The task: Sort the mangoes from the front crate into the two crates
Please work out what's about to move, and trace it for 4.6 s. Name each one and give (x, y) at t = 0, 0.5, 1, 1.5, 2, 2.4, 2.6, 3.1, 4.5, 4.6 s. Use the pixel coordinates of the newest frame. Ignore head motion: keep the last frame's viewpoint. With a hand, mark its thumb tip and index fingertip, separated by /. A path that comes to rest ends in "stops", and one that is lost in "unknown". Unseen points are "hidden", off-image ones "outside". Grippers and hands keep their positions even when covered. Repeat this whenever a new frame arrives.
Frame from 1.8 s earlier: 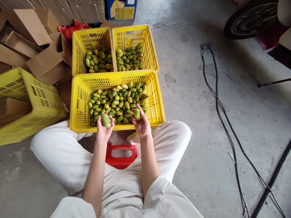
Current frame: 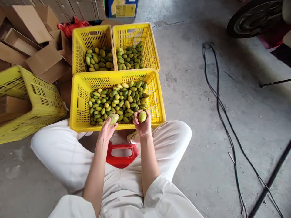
large green mango: (113, 119) (105, 121) (105, 118) (107, 115) (99, 119) (103, 115) (104, 116) (107, 123) (109, 122) (110, 122)
small green mango: (142, 116) (143, 111) (148, 116) (143, 113) (145, 113) (145, 112) (145, 115) (140, 113) (137, 120) (138, 121)
left hand: (111, 115)/(111, 115) (105, 114)/(105, 115) (102, 111)/(105, 113) (102, 113)/(102, 115) (92, 114)/(100, 115) (99, 112)/(103, 111) (101, 112)/(104, 114) (108, 119)/(106, 117) (110, 119)/(111, 116) (107, 116)/(111, 115)
right hand: (145, 106)/(140, 112) (146, 109)/(146, 106) (153, 106)/(147, 111) (146, 111)/(145, 106) (151, 107)/(143, 108) (150, 108)/(144, 106) (153, 106)/(143, 113) (140, 112)/(142, 108) (137, 114)/(138, 113) (139, 112)/(138, 114)

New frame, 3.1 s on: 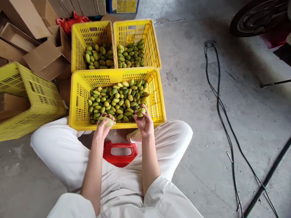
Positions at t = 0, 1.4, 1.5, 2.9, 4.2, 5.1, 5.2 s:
small green mango: (141, 113) (137, 119) (139, 121) (137, 120) (140, 119) (142, 117) (138, 118)
left hand: (108, 117)/(106, 116) (110, 118)/(111, 115) (107, 115)/(111, 114) (105, 115)/(105, 118) (109, 117)/(109, 115) (107, 125)/(107, 119) (109, 127)/(108, 120)
right hand: (141, 111)/(143, 107) (138, 113)/(138, 112) (140, 111)/(139, 113) (137, 108)/(141, 115) (138, 112)/(141, 114) (147, 107)/(143, 111) (143, 106)/(142, 110)

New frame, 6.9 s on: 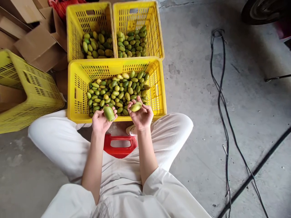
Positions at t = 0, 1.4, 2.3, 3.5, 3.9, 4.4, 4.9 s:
large green mango: (109, 113) (102, 113) (105, 112) (105, 118) (106, 116) (104, 116) (106, 114)
small green mango: (136, 107) (138, 108) (132, 108) (137, 112) (135, 107) (141, 111) (139, 113)
left hand: (104, 107)/(107, 103) (105, 106)/(103, 107) (102, 107)/(104, 105) (108, 113)/(104, 111) (102, 108)/(105, 109) (110, 113)/(105, 110) (106, 107)/(106, 109)
right hand: (141, 100)/(139, 98) (138, 100)/(137, 98) (135, 104)/(136, 99) (132, 108)/(136, 104) (138, 105)/(137, 99) (137, 105)/(139, 106) (137, 106)/(142, 107)

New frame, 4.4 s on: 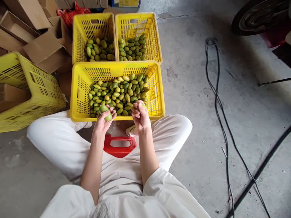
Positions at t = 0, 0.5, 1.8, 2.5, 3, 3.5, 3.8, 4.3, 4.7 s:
large green mango: (106, 113) (108, 111) (105, 115) (108, 121) (110, 112) (108, 117) (106, 117) (104, 113) (110, 120)
small green mango: (141, 108) (139, 110) (136, 108) (139, 112) (139, 110) (139, 108) (139, 112) (137, 107) (136, 112)
left hand: (112, 110)/(108, 107) (109, 104)/(108, 106) (102, 102)/(106, 106) (111, 107)/(109, 111) (104, 105)/(108, 102) (107, 108)/(106, 106) (102, 107)/(106, 110) (97, 101)/(103, 103) (112, 105)/(111, 108)
right hand: (137, 102)/(139, 104) (138, 103)/(142, 104) (139, 99)/(137, 102) (145, 102)/(141, 109) (139, 101)/(140, 104) (142, 98)/(141, 105) (142, 100)/(144, 105) (144, 100)/(143, 100) (139, 100)/(141, 104)

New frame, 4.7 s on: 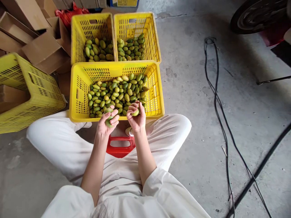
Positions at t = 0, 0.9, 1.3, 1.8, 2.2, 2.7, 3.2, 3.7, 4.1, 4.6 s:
large green mango: (109, 120) (104, 114) (103, 110) (109, 112) (114, 110) (112, 112) (108, 118) (111, 115) stops
small green mango: (135, 112) (141, 111) (144, 105) (139, 108) (136, 104) (144, 108) (138, 111) (134, 108) (143, 110) (132, 111)
left hand: (111, 106)/(110, 108) (105, 104)/(103, 106) (98, 104)/(102, 102) (109, 103)/(110, 104) (114, 106)/(114, 106) (105, 102)/(108, 107) (111, 106)/(108, 110) (108, 107)/(110, 110) (109, 105)/(111, 108) (110, 106)/(112, 108)
right hand: (138, 100)/(140, 104) (146, 101)/(147, 105) (149, 102)/(151, 101) (139, 101)/(140, 99) (136, 101)/(138, 100) (146, 96)/(143, 108) (138, 102)/(137, 104) (134, 104)/(134, 101) (141, 99)/(140, 107) (127, 104)/(129, 108)

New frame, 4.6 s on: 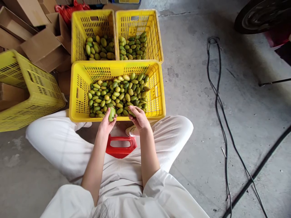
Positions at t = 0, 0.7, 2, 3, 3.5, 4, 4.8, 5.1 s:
large green mango: (111, 114) (109, 116) (95, 114) (95, 109) (99, 113) (102, 108) (106, 109) (107, 110)
small green mango: (133, 112) (140, 109) (152, 110) (167, 105) (160, 105) (156, 108) (137, 105) (139, 61)
left hand: (110, 107)/(112, 108) (109, 107)/(107, 109) (90, 106)/(91, 109) (88, 102)/(93, 105) (97, 102)/(99, 105) (100, 103)/(100, 103) (110, 108)/(105, 107) (110, 109)/(105, 107)
right hand: (128, 105)/(130, 109) (142, 101)/(138, 106) (157, 103)/(152, 107) (173, 103)/(166, 103) (165, 101)/(159, 104) (161, 100)/(156, 103) (138, 103)/(140, 102) (143, 53)/(139, 55)

